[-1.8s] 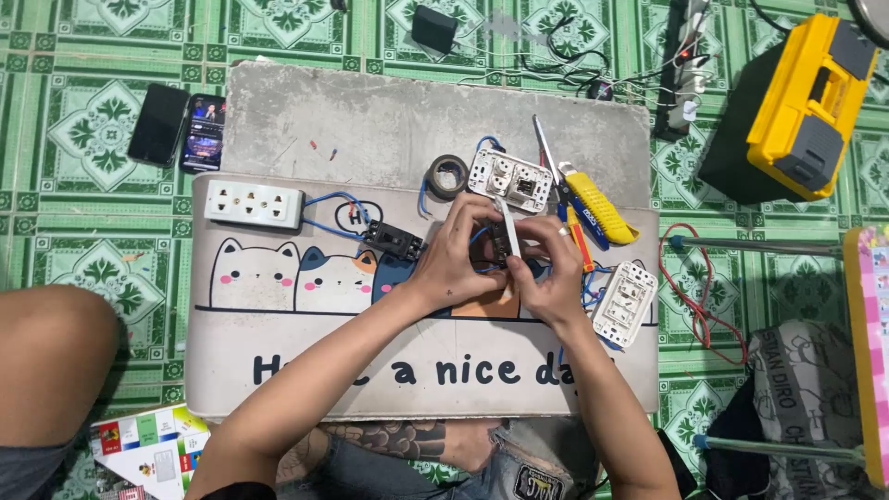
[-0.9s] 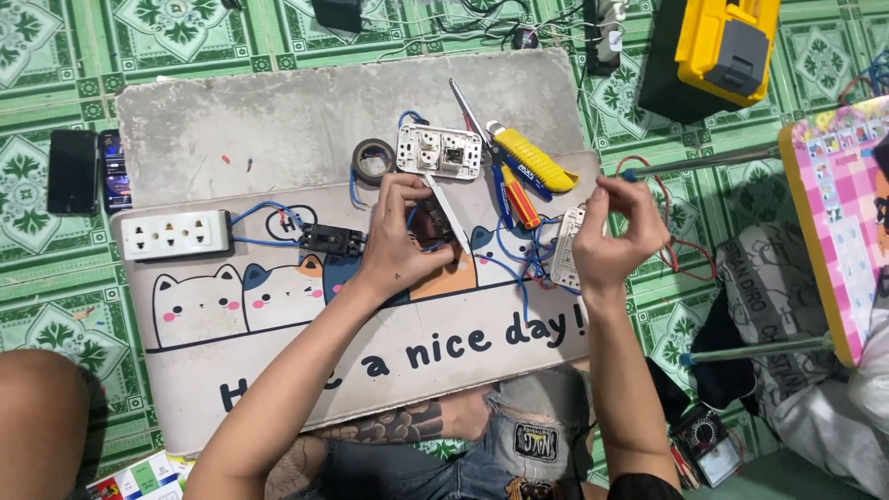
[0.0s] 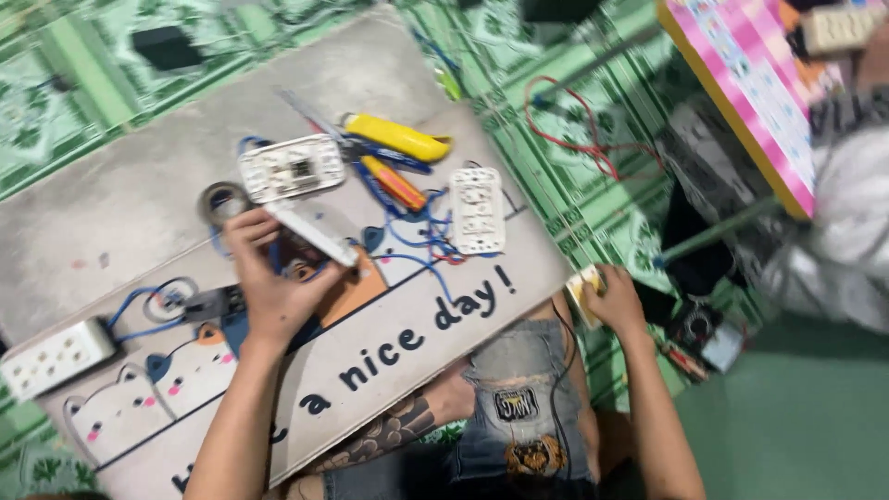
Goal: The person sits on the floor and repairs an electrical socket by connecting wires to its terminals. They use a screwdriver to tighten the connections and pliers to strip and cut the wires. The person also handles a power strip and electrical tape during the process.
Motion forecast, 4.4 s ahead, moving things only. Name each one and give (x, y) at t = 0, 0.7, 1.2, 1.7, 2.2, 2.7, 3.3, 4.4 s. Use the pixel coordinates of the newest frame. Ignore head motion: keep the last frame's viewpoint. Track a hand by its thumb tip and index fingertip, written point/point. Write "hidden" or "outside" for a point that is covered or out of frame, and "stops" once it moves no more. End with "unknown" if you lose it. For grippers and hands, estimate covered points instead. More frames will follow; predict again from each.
white socket plate with exposed metal insert: (292, 168) (292, 168) (292, 168) (288, 169) (278, 86) (338, 83) (347, 84) (347, 84)
white socket plate with wires attached: (476, 210) (476, 210) (476, 210) (476, 210) (476, 210) (476, 210) (473, 212) (461, 228)
yellow and cream outlet box: (585, 296) (605, 297) (584, 324) stops
left hand: (341, 256)/(273, 226) (339, 252)/(278, 232) (334, 267)/(279, 231) (333, 275)/(287, 232) (338, 276)/(296, 231) (330, 277)/(294, 232) (330, 272)/(291, 231) (328, 269)/(288, 227)
right hand: (583, 284)/(594, 267) (581, 305)/(616, 293) (549, 162)/(555, 149) (310, 183)/(291, 157) (280, 112)/(287, 86) (336, 103)/(338, 64) (466, 274)/(463, 200) (466, 212)/(470, 214)

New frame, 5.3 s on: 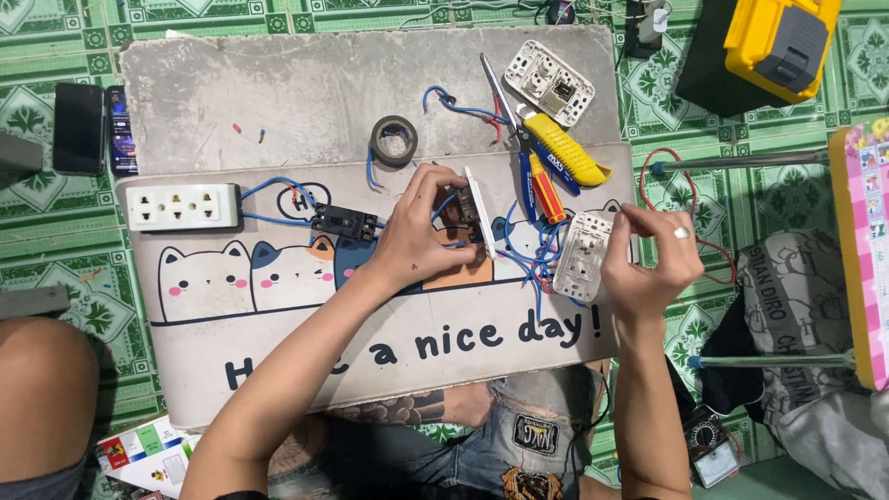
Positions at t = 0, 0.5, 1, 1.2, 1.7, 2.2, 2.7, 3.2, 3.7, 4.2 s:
red and yellow screwdriver: (542, 183) (542, 183) (540, 185) (531, 188) (599, 207) (629, 198) (784, 269) (739, 267) (741, 259) (761, 278)
blue-handled cutting pliers: (539, 164) (539, 164) (539, 164) (539, 164) (511, 166) (501, 165) stops
right hand: (625, 209)/(620, 207) (612, 212)/(603, 208) (536, 207)/(554, 185) (527, 217)/(546, 190) (608, 221)/(620, 199) (589, 206)/(590, 189) (715, 257)/(698, 260) (684, 256)/(680, 255) (682, 247)/(684, 244) (693, 261)/(689, 260)

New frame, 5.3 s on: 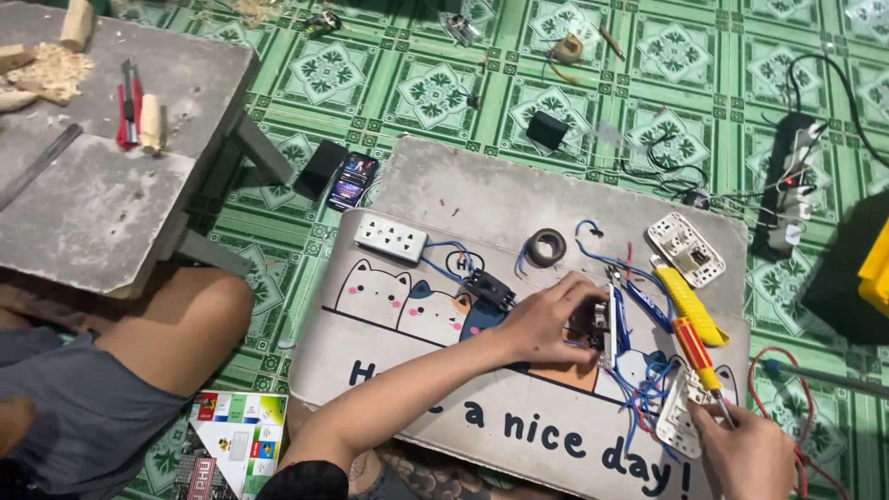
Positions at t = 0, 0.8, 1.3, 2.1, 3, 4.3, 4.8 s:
red and yellow screwdriver: (700, 364) (695, 372) (698, 366) (713, 363) (590, 296) (585, 291) (562, 304)
left hand: (597, 357)/(605, 299) (586, 349)/(604, 300) (590, 348)/(605, 296) (588, 346)/(603, 298) (583, 333)/(588, 304) (586, 328)/(581, 305) (576, 324)/(593, 293)
right hand: (691, 401)/(715, 413) (690, 419)/(693, 418) (695, 414)/(695, 411) (688, 413)/(693, 412) (600, 323)/(606, 313) (613, 306)/(619, 279) (607, 306)/(615, 273)

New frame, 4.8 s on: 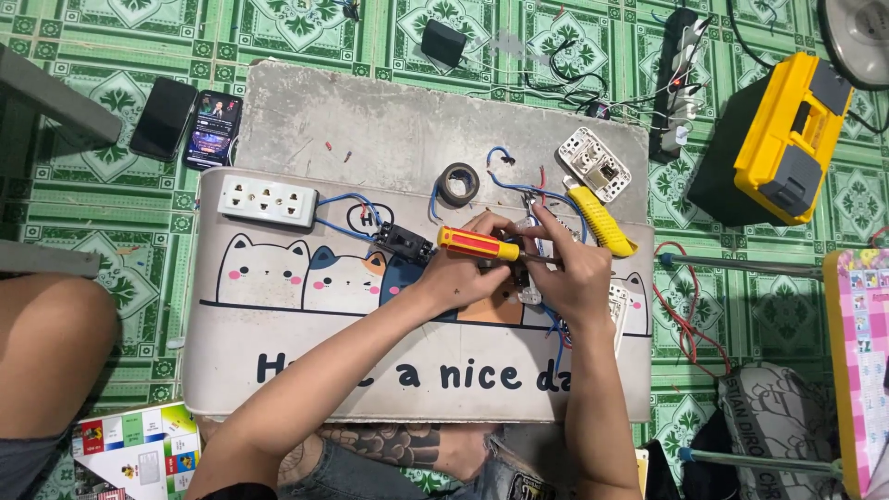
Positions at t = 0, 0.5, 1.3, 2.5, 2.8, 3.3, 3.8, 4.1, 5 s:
red and yellow screwdriver: (486, 247) (483, 245) (485, 255) (582, 193) (543, 224) (529, 208) stops
thin metal tweezers: hidden hidden hidden hidden hidden hidden (594, 252) (614, 287) (582, 237)
left hand: (503, 265)/(515, 230) (501, 250)/(513, 239) (514, 260)/(529, 237) (532, 268)/(529, 237) stops
right hand: (531, 241)/(535, 206) (529, 246)/(528, 213) (526, 256)/(527, 249) (591, 226)/(579, 216) (565, 248)/(568, 241) (591, 240)/(582, 222) (605, 243)/(618, 225) (590, 237)/(607, 219) (536, 239)/(536, 212)

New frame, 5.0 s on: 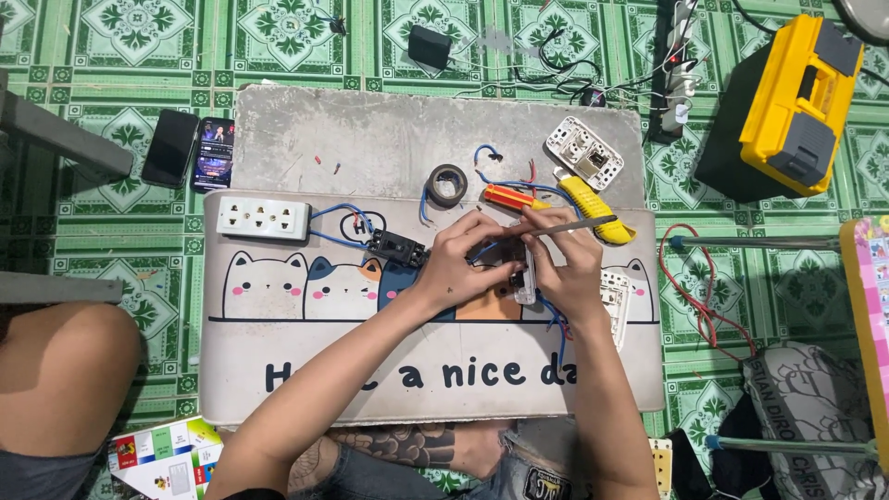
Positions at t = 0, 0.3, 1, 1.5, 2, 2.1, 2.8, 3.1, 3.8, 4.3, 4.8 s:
thin metal tweezers: (569, 226) (574, 224) (573, 223) (566, 212) (563, 210) (563, 209) (563, 205) (564, 222) (550, 221) (556, 215) (566, 214)
right hand: (525, 232)/(521, 205) (529, 231)/(526, 202) (527, 231)/(525, 203) (522, 225)/(527, 217) (523, 224)/(525, 219) (522, 224)/(524, 220) (529, 223)/(529, 212) (524, 228)/(532, 218) (527, 230)/(529, 216) (533, 229)/(533, 215) (534, 231)/(539, 213)

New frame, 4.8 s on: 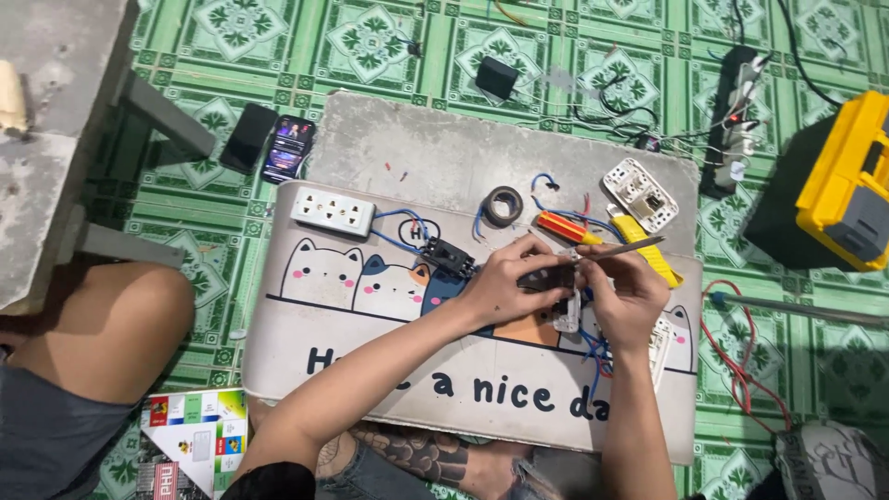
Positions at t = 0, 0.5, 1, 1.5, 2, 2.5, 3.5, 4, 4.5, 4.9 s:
thin metal tweezers: (621, 249) (621, 251) (628, 252) (621, 249) (616, 258) (613, 251) (603, 255) (619, 258) (614, 247) (623, 243)

